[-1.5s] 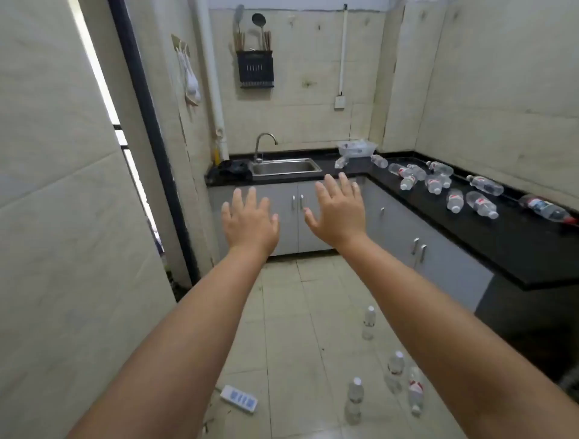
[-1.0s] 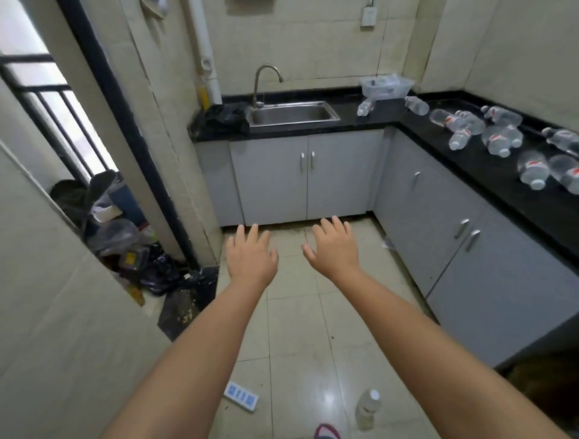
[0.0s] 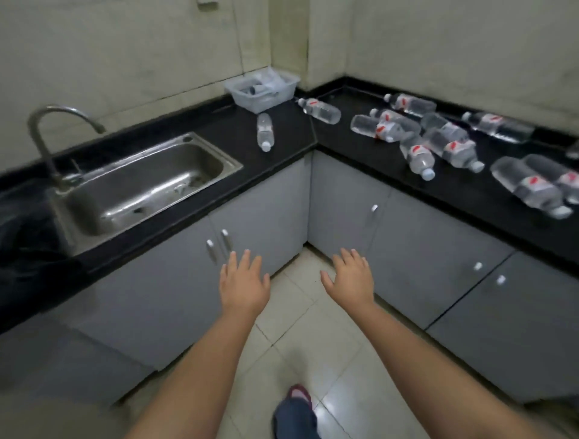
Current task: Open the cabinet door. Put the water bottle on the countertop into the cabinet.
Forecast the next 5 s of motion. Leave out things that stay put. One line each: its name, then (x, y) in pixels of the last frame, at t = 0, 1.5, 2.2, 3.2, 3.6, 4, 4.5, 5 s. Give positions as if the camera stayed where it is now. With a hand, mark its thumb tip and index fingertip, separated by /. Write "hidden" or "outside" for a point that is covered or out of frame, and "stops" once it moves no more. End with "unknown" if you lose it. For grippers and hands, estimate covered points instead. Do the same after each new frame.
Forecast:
gray cabinet door: (346, 206) (349, 200) (330, 204) (300, 197) (308, 203) stops
clear water bottle with red-white label: (264, 131) (264, 131) (264, 131) (264, 131) (264, 131) (264, 131) (283, 116) (284, 111)
clear water bottle with red-white label: (320, 110) (320, 110) (320, 110) (320, 110) (320, 110) (320, 110) (330, 101) (328, 112)
left hand: (265, 269)/(256, 249) (383, 211)/(383, 207) (318, 202)/(323, 197) (286, 179)/(295, 173) (285, 141)/(297, 130) (269, 137)/(287, 126) (290, 130)/(295, 118) (293, 122)/(299, 110)
right hand: (323, 270)/(334, 253) (416, 211)/(433, 195) (333, 211)/(336, 206) (295, 201)/(299, 194) (333, 151)/(337, 145) (334, 114)/(335, 115) (322, 105)/(326, 97) (319, 108)/(324, 96)

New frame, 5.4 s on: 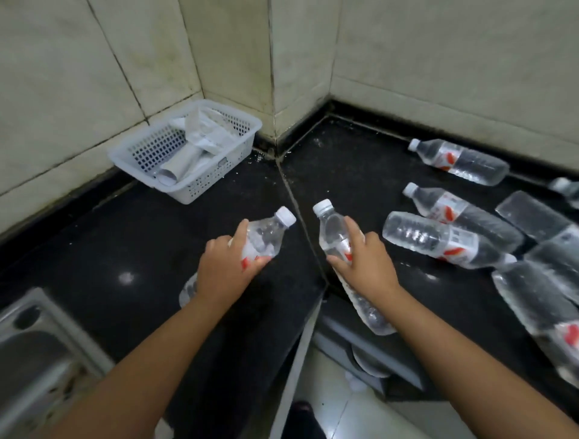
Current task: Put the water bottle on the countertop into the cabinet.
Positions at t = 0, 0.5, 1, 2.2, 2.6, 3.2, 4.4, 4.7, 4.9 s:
clear water bottle with red-white label: (237, 258) outside (355, 382) (361, 353) (362, 339) (364, 343) (369, 346) (370, 324) (367, 322)
clear water bottle with red-white label: (354, 268) outside (410, 411) (414, 383) (408, 361) (409, 361) (400, 351) (392, 323) (391, 324)
left hand: (265, 255)/(241, 218) (400, 431)/(350, 388) (366, 376)/(345, 352) (370, 340)/(349, 321) (368, 327)/(351, 307) (374, 332)/(351, 308) (378, 327)/(367, 307) (377, 308)/(366, 289) (370, 317)/(361, 297)
right hand: (327, 254)/(344, 213) outside/(521, 437) (399, 404)/(429, 394) (405, 378)/(432, 370) (402, 356)/(430, 345) (407, 356)/(435, 338) (391, 347)/(422, 328) (383, 322)/(408, 310) (379, 334)/(400, 323)

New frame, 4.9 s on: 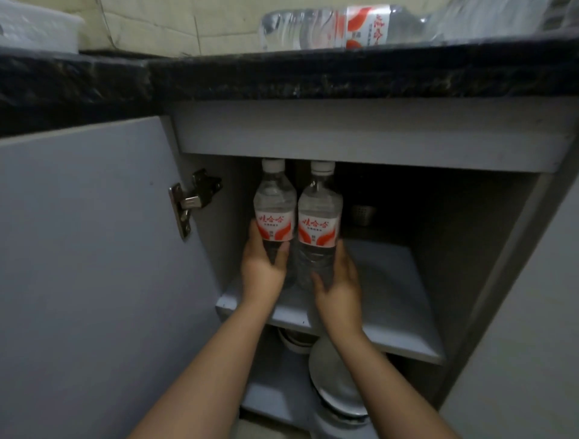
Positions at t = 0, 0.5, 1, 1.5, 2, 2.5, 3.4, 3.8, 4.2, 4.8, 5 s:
clear water bottle with red-white label: (275, 226) (282, 217) (278, 206) (279, 200) stops
clear water bottle with red-white label: (318, 229) (314, 220) (309, 209) (320, 205) stops
clear water bottle with red-white label: (346, 28) (346, 28) (346, 28) (346, 28) (346, 28) (346, 28) (339, 27) (368, 35) (365, 49) outside hidden
clear water bottle with red-white label: (502, 20) (502, 20) (502, 20) (502, 20) (502, 20) outside (517, 109) (516, 122) (570, 139) outside outside
left hand: (287, 238)/(264, 213) (290, 242)/(265, 205) (289, 232)/(262, 198) (299, 272)/(298, 243) (348, 119)/(328, 129) outside (362, 30)/(377, 10) (407, 20)/(363, 15) (402, 34)/(368, 26) outside unknown
right hand: (312, 270)/(336, 236) (309, 254)/(328, 224) (310, 235)/(320, 215) (325, 298)/(335, 268) (472, 221)/(470, 163) outside outside/(454, 18) outside outside/(575, 5) outside unknown

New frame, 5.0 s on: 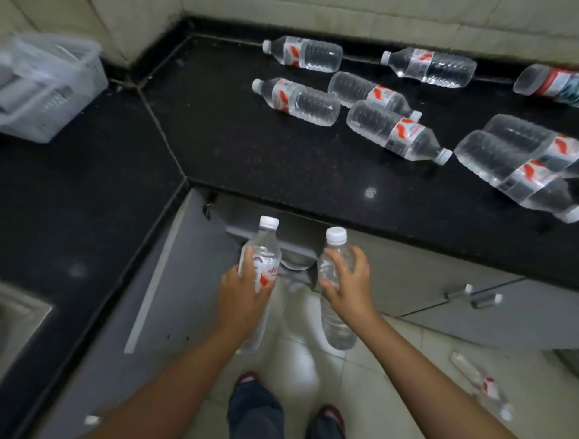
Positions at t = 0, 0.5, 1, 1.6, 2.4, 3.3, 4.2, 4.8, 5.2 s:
clear water bottle with red-white label: (258, 282) (234, 263) (247, 242) (249, 238) (262, 223) (259, 234) (254, 232) (250, 232) (250, 236)
clear water bottle with red-white label: (337, 289) (289, 277) (288, 246) (293, 234) (302, 216) (298, 226) (294, 222) stops
left hand: (271, 277)/(246, 244) (243, 268)/(225, 244) (258, 246)/(244, 233) (264, 238)/(248, 223) (270, 223)/(252, 207) (265, 231)/(252, 212) (258, 219)/(250, 199) (257, 217)/(244, 199) (256, 220)/(247, 203)
right hand: (321, 278)/(323, 249) (272, 272)/(275, 252) (274, 250)/(281, 237) (278, 236)/(281, 225) (287, 228)/(306, 207) (281, 235)/(305, 218) (288, 224)/(294, 210) (282, 229)/(286, 208) (275, 218)/(293, 208)

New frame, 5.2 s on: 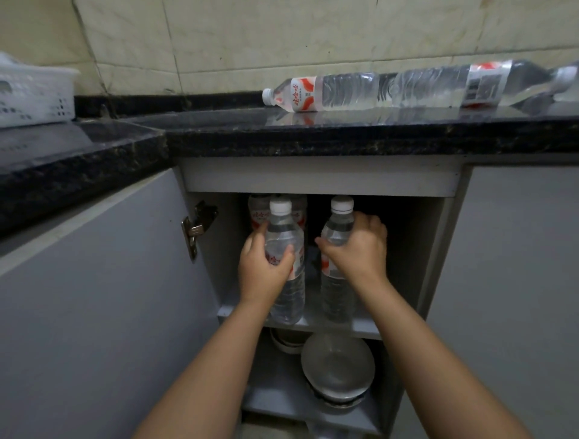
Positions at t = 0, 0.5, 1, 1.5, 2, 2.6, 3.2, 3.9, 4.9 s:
clear water bottle with red-white label: (284, 262) (283, 261) (309, 253) (323, 231) (323, 234) (322, 226) (324, 224) (322, 236) hidden
clear water bottle with red-white label: (339, 260) (337, 259) (344, 256) (354, 233) (355, 234) (351, 223) (351, 221) (351, 237) hidden
left hand: (288, 245)/(269, 218) (290, 245)/(261, 219) (316, 245)/(285, 218) (330, 222)/(305, 199) (322, 262)/(310, 236) (314, 252)/(308, 241) (315, 250)/(314, 249) (290, 298)/(290, 277) outside
right hand: (320, 240)/(347, 220) (319, 257)/(342, 221) (333, 253)/(346, 224) (346, 231)/(367, 206) (346, 263)/(365, 237) (345, 252)/(356, 229) (343, 248)/(360, 225) (329, 287)/(338, 276) outside

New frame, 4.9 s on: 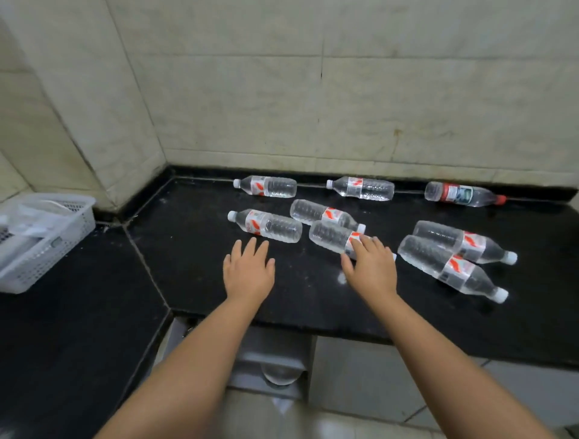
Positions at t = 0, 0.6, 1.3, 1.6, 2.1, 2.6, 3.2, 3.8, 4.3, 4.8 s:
clear water bottle with red-white label: (266, 225) (263, 217) (256, 232) (256, 238) (237, 247) (235, 260) (232, 389) (225, 360) (226, 329) (228, 314)
clear water bottle with red-white label: (327, 216) (325, 206) (293, 216) (295, 229) (294, 230) (304, 273) (320, 375) (273, 364) (263, 333) (268, 320)
left hand: (270, 255)/(262, 236) (269, 204)/(264, 197) (259, 213)/(260, 214) (263, 220)/(242, 205) (248, 217)/(241, 214) (246, 239)/(231, 222) (246, 377)/(220, 341) (235, 364)/(215, 340) (238, 331)/(219, 324) (240, 323)/(217, 315)
right hand: (345, 253)/(352, 241) (309, 204)/(317, 191) (295, 213)/(275, 211) (297, 226)/(278, 217) (276, 214)/(282, 196) (280, 253)/(289, 230) (298, 366)/(310, 320) (259, 367)/(272, 338) (251, 338)/(263, 323) (258, 330)/(270, 313)

